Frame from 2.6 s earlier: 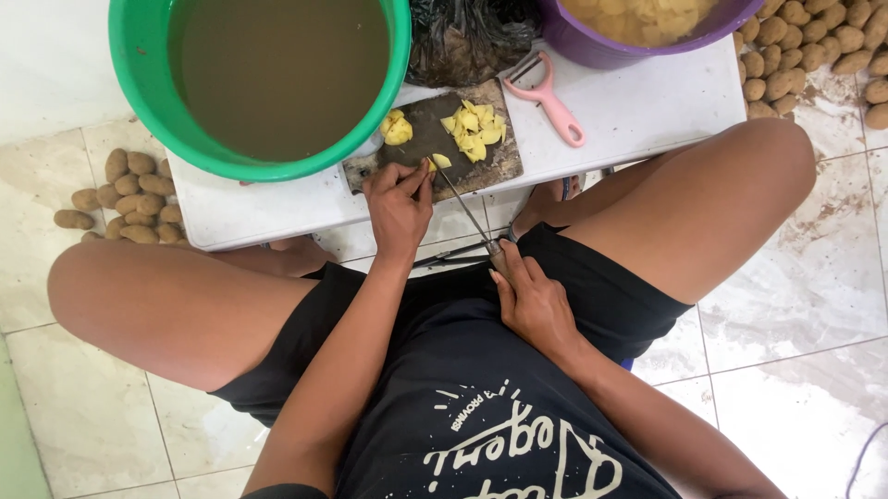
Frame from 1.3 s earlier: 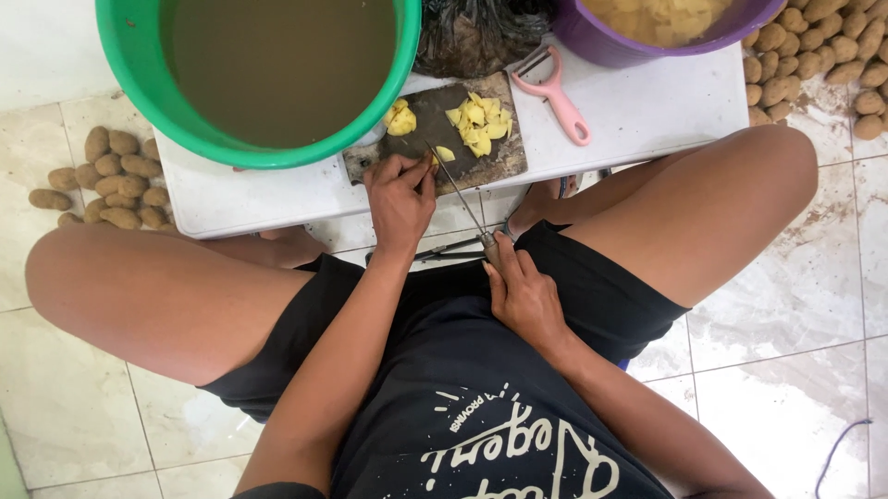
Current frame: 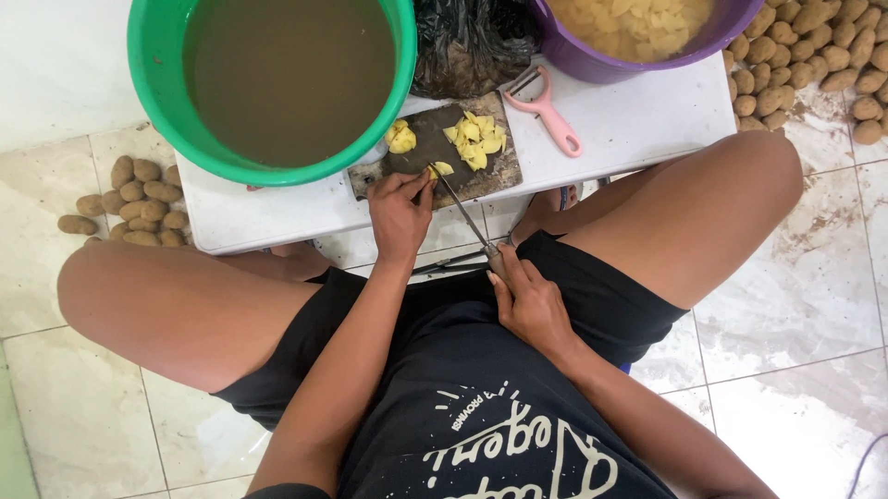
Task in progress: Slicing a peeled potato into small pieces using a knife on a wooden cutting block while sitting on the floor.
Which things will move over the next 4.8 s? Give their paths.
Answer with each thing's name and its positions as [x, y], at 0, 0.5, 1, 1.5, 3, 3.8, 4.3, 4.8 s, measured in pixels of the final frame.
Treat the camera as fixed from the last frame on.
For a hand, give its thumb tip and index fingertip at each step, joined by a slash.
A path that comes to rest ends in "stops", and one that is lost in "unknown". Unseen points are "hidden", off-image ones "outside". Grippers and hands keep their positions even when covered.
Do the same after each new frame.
right hand: [493, 275]/[496, 243] [491, 274]/[492, 240] [487, 275]/[490, 240] [488, 272]/[494, 238] [493, 276]/[494, 237] [484, 278]/[483, 240] [478, 263]/[477, 226] [503, 289]/[504, 251]

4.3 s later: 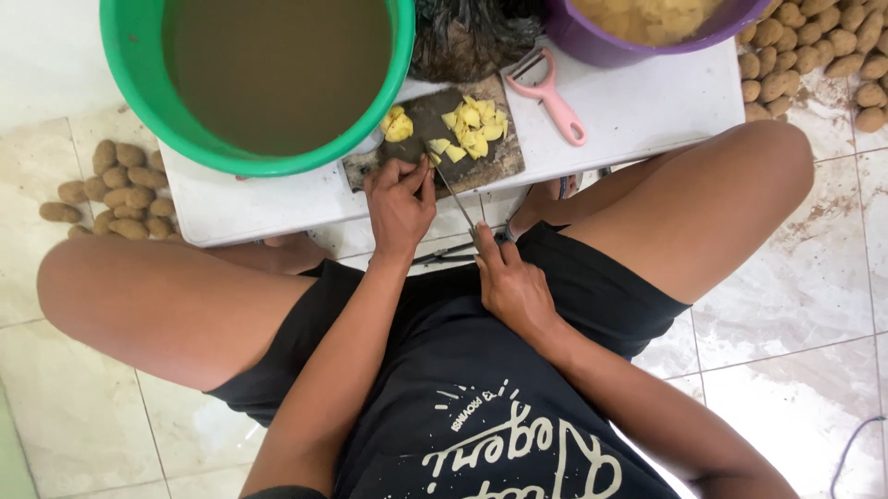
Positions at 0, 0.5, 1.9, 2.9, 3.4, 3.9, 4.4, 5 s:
kitchen knife: [465, 212] [481, 225] [479, 222] [467, 219] [484, 220] [474, 224] [467, 219] [477, 227]
right hand: [480, 257]/[479, 219] [505, 284]/[506, 245] [506, 273]/[508, 235] [482, 258]/[481, 222] [507, 270]/[513, 233] [499, 277]/[499, 238] [487, 266]/[488, 228] [499, 278]/[500, 239]

